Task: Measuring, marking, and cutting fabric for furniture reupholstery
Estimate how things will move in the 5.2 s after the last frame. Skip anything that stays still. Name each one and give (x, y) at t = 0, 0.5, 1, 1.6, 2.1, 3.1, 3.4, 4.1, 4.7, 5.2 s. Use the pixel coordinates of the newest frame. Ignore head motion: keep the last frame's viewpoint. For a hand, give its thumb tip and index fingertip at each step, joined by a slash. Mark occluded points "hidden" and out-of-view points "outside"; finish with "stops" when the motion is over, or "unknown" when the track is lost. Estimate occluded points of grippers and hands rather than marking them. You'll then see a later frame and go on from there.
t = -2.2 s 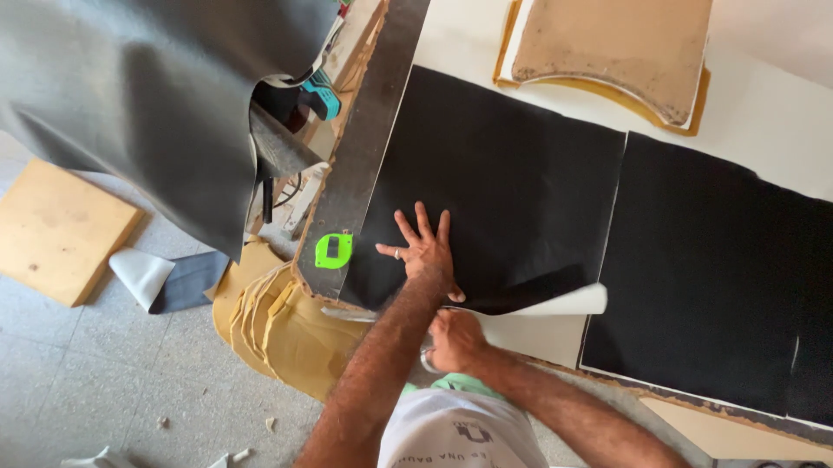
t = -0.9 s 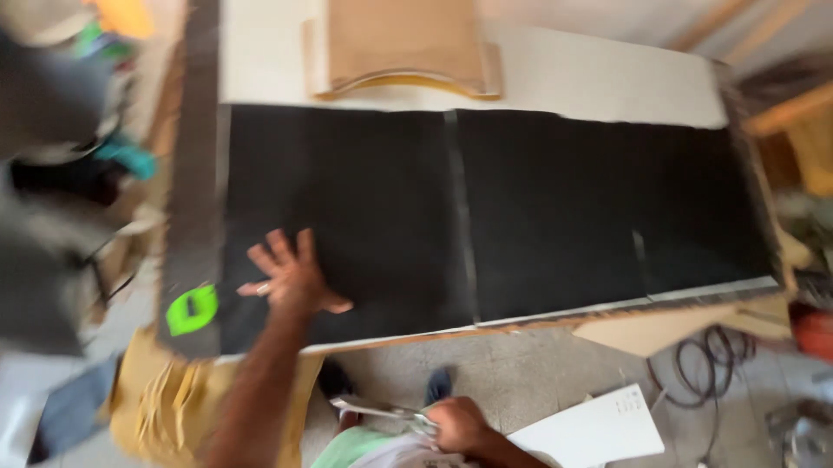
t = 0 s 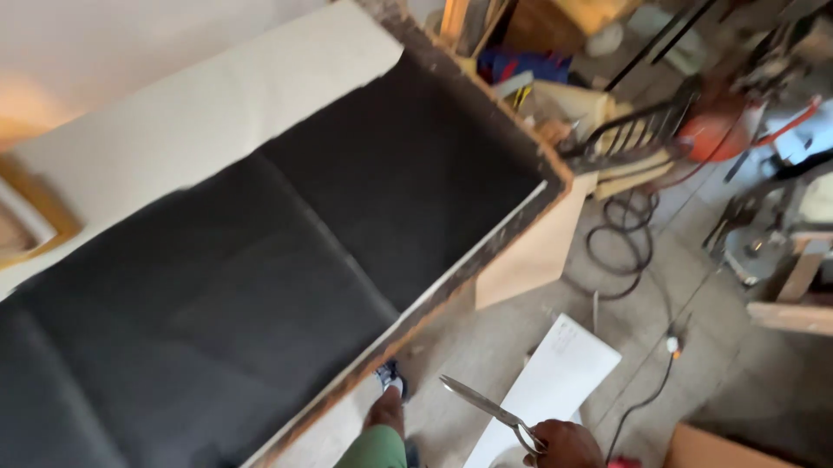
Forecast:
large metal scissors: (501, 416) (533, 220) (467, 56) (424, 67) (425, 69) (399, 80) (385, 85) (353, 105) (308, 123) (293, 136)
right hand: (530, 460)/(541, 453) (562, 252)/(575, 239) (495, 71)/(505, 58) (461, 71)/(451, 50) (457, 66)/(456, 46) (434, 77)/(425, 56) (416, 81)/(413, 63) (385, 104)/(378, 78) (351, 120)/(342, 96) (328, 137)/(320, 112)

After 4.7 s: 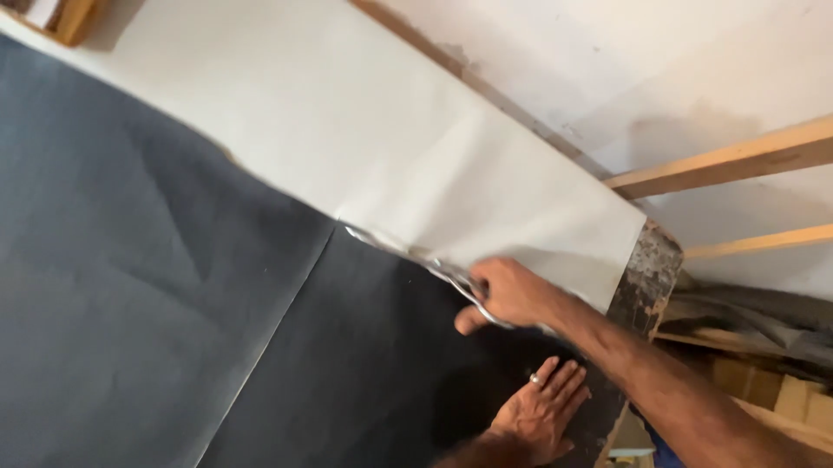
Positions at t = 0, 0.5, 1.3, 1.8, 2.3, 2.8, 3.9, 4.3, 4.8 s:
large metal scissors: (429, 263) (398, 254) (371, 230) (327, 215) (265, 177) (233, 161) (172, 125) (140, 104) (88, 77)
left hand: (576, 446)/(589, 390) (579, 456)/(592, 394) (307, 353)/(297, 263) (296, 353)/(289, 264) (292, 349)/(290, 265) (293, 349)/(289, 264) (305, 357)/(304, 273) (306, 357)/(305, 274) (298, 356)/(302, 270)
right hand: (458, 331)/(491, 299) (416, 309)/(449, 283) (389, 287)/(412, 269) (337, 272)/(368, 250) (279, 243)/(313, 218) (253, 220)/(284, 197) (180, 194)/(219, 157) (153, 175)/(194, 134) (105, 141)/(141, 108)

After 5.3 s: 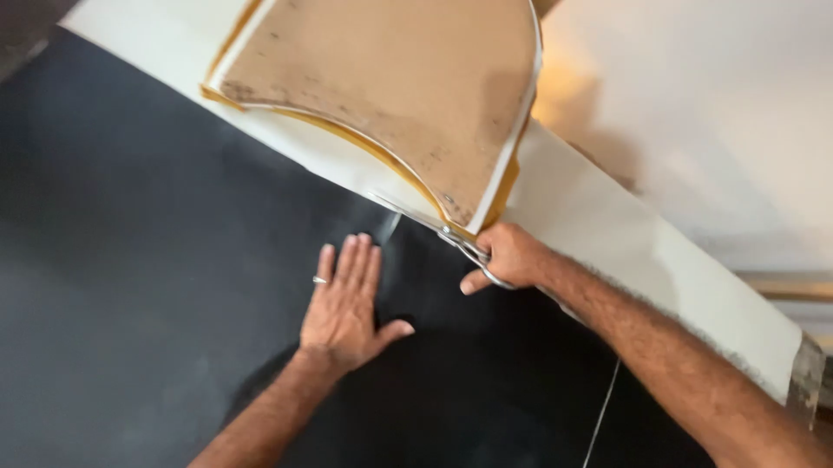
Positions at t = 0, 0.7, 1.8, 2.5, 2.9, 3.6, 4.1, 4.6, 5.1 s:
large metal scissors: (445, 233) (434, 226) (415, 220) (408, 219) (409, 218) (407, 213) (381, 200) (358, 185) (309, 164)
black faux leather panel with white backing: (169, 273) (169, 273) (169, 273) (151, 259) (146, 257) (118, 230) (109, 228) (92, 216) (50, 218)
left hand: (416, 330)/(380, 250) (412, 333)/(379, 250) (411, 322)/(382, 247) (404, 259)/(375, 234) (365, 242)/(355, 245) (315, 218)/(297, 240) (279, 216)/(245, 240) (262, 218)/(238, 247) (166, 225)/(137, 261)
right hand: (466, 290)/(488, 271) (453, 271)/(475, 253) (440, 268)/(466, 253) (418, 271)/(448, 264) (425, 268)/(454, 254) (426, 265)/(458, 248) (403, 252)/(435, 230) (375, 236)/(413, 214) (328, 218)/(363, 198)

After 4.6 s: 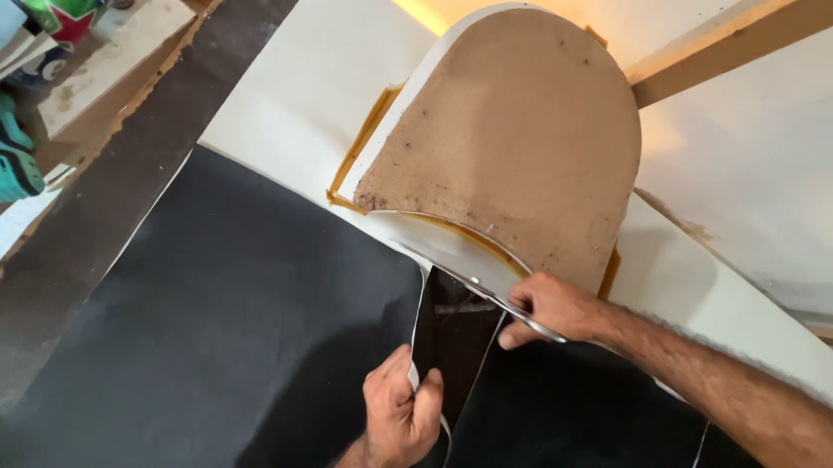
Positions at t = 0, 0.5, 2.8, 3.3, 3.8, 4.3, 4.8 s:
large metal scissors: (476, 286) (426, 263) (214, 151) (207, 260) stops
black faux leather panel with white backing: (234, 331) (211, 340) hidden hidden (341, 463) (471, 411) (471, 399)
left hand: (428, 365)/(411, 398) (368, 404)/(350, 446) unknown
right hand: (497, 341)/(532, 318) (449, 321)/(481, 299) (236, 213)/(275, 202) outside/(133, 429) unknown

